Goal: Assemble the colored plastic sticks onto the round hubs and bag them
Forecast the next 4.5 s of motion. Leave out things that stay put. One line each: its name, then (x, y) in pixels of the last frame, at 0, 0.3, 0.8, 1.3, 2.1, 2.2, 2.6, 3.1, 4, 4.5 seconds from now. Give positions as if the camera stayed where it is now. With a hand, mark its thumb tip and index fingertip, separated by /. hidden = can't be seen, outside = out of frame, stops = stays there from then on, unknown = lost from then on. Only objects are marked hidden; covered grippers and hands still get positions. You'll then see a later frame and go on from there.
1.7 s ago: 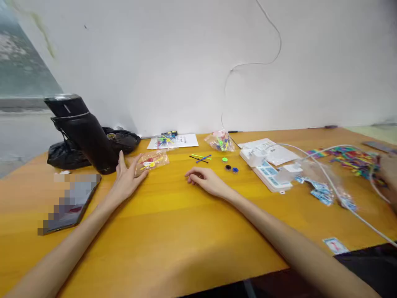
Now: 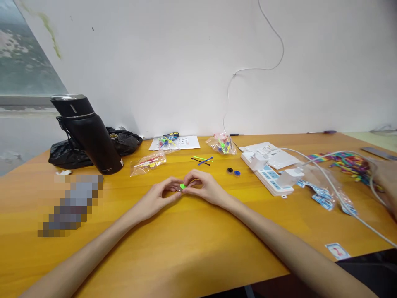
green plastic arrow stick: (201, 159) (201, 159) (201, 159) (202, 157) (194, 163) (193, 165) (194, 169) (193, 165) (176, 188) (176, 186)
black plastic arrow stick: (200, 161) (200, 161) (200, 161) (199, 161) (189, 167) (186, 171) (195, 173) stops
left hand: (183, 194)/(186, 188) (183, 196)/(184, 194) (185, 196)/(184, 195) (185, 196)/(183, 194) (185, 196)/(184, 194) (185, 196)/(184, 194) (185, 196)/(184, 194) (184, 194)/(183, 192) (180, 190)/(179, 182) (181, 189)/(182, 181)
right hand: (183, 191)/(186, 187) (183, 195)/(183, 188) (188, 193)/(185, 190) (209, 167)/(206, 164) (195, 176)/(188, 173) (194, 177)/(187, 176) (197, 174)/(199, 173) (197, 169)/(198, 170) (182, 188)/(180, 189) (182, 188)/(181, 188)

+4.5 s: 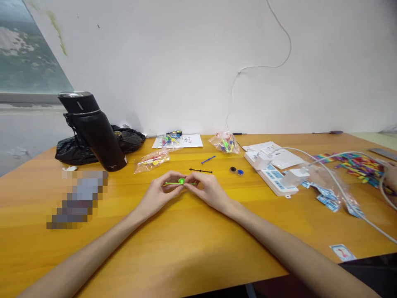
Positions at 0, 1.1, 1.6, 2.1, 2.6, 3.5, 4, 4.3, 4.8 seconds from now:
green round hub: (181, 180) (181, 179) (174, 177) (175, 177) (182, 196) (188, 170) (193, 171) (190, 173) (183, 178)
green plastic arrow stick: (181, 184) (181, 182) (172, 177) (174, 180) (180, 199) (186, 168) (192, 170) (189, 172) (182, 178)
clear bag of assembled spinners: (153, 161) (153, 161) (153, 161) (153, 161) (153, 161) (152, 160) (161, 172) (162, 175) (171, 181)
left hand: (185, 187)/(186, 179) (183, 183)/(181, 176) (176, 176)/(176, 180) (176, 177)/(174, 183) (184, 195)/(184, 198) (151, 170)/(146, 156) (163, 182)/(156, 175) (166, 186)/(160, 173) (175, 189)/(174, 168)
right hand: (186, 186)/(185, 186) (185, 186)/(186, 186) (187, 185)/(186, 189) (181, 201)/(181, 205) (187, 182)/(181, 179) (198, 165)/(200, 174) (200, 166)/(204, 175) (199, 168)/(203, 178) (193, 174)/(197, 182)

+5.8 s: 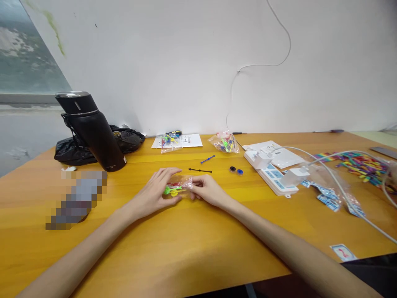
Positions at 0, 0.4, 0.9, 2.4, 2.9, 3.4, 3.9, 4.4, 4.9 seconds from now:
green round hub: (167, 190) hidden hidden (142, 162) stops
green plastic arrow stick: (172, 190) hidden hidden (141, 162) stops
black round hub: (233, 169) (233, 169) (233, 169) (180, 185) (180, 183) stops
black plastic arrow stick: (200, 170) (200, 170) (200, 170) (200, 170) (194, 174) (194, 169) (177, 181) (181, 175) (178, 179)
clear bag of assembled spinners: (176, 187) (158, 168) (154, 161) (148, 160) stops
left hand: (180, 196)/(183, 173) (161, 172)/(165, 163) (154, 170)/(154, 156) (182, 188)/(182, 182) (183, 186)/(183, 184) (181, 183)/(182, 180) (183, 187)/(184, 181) stops
right hand: (183, 186)/(184, 193) (192, 175)/(189, 180) (198, 175)/(193, 176) (186, 192)/(174, 182) (201, 172)/(200, 174) (197, 171)/(197, 172) (184, 185)/(184, 185) (186, 180)/(184, 178) (184, 182)/(185, 181)

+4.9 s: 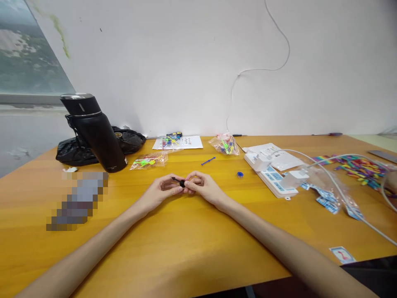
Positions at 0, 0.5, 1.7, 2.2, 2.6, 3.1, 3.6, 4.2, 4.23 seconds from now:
black round hub: (182, 183) (183, 184) (187, 192) (186, 191) (186, 187) (178, 177) (187, 168) stops
black plastic arrow stick: (181, 180) (182, 182) (183, 192) (186, 190) (184, 188) (179, 176) (189, 168) stops
clear bag of assembled spinners: (149, 161) (149, 161) (149, 161) (149, 161) (149, 161) (149, 161) (151, 162) (158, 163) (161, 163)
left hand: (184, 188)/(186, 184) (184, 189)/(186, 184) (187, 195)/(190, 191) (185, 193)/(190, 187) (185, 191)/(190, 185) (178, 181)/(181, 174) (163, 178)/(166, 168) (167, 180)/(171, 164) (168, 181)/(173, 165)
right hand: (185, 183)/(186, 183) (185, 183)/(187, 188) (183, 191)/(192, 198) (183, 191)/(185, 195) (184, 187)/(185, 193) (190, 175)/(192, 185) (197, 169)/(196, 178) (199, 169)/(198, 178) (200, 169)/(201, 177)

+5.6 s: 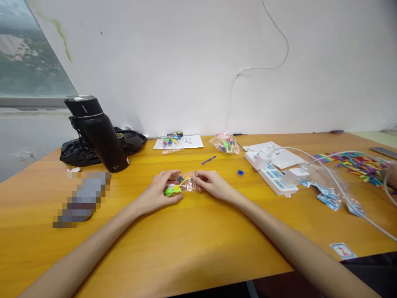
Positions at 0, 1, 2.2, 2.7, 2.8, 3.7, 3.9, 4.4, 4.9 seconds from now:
green round hub: (168, 192) (170, 194) hidden (143, 175) stops
green plastic arrow stick: (173, 190) (176, 190) hidden (142, 175) stops
black round hub: (181, 180) hidden hidden (143, 170) stops
blue round hub: (240, 172) (240, 172) hidden (186, 182) (185, 183) (181, 179) (178, 175) stops
blue plastic arrow stick: (209, 160) (209, 160) (209, 160) (209, 160) (209, 160) (203, 162) (201, 162) (197, 162) (173, 174)
clear bag of assembled spinners: (179, 185) (179, 187) (152, 166) (149, 169) stops
left hand: (180, 196)/(181, 173) (183, 197)/(187, 179) (158, 170)/(157, 156) (181, 182)/(183, 174) (187, 191)/(191, 183) (183, 184)/(182, 179) (182, 179)/(178, 175) stops
right hand: (193, 178)/(199, 187) (189, 184)/(182, 184) (234, 166)/(236, 166) (195, 180)/(187, 174) (203, 169)/(197, 165) (206, 163)/(206, 164) (207, 162)/(206, 164) (201, 164)/(202, 165) (181, 182)/(181, 179)

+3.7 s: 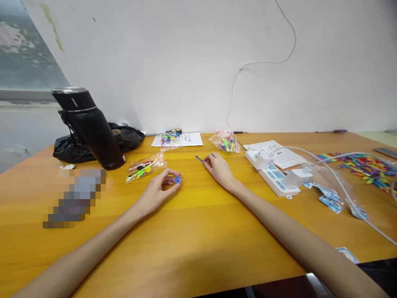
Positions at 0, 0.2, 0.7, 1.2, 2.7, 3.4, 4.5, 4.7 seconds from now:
blue plastic arrow stick: (202, 161) (200, 161) (195, 161) (168, 175) (173, 181) (177, 179) stops
right hand: (205, 162)/(205, 163) (206, 160)/(206, 162) (201, 162)/(201, 164) (179, 181)/(179, 178) (183, 183)/(183, 180) (184, 180)/(183, 174) (185, 184)/(184, 181) (185, 184)/(184, 182)

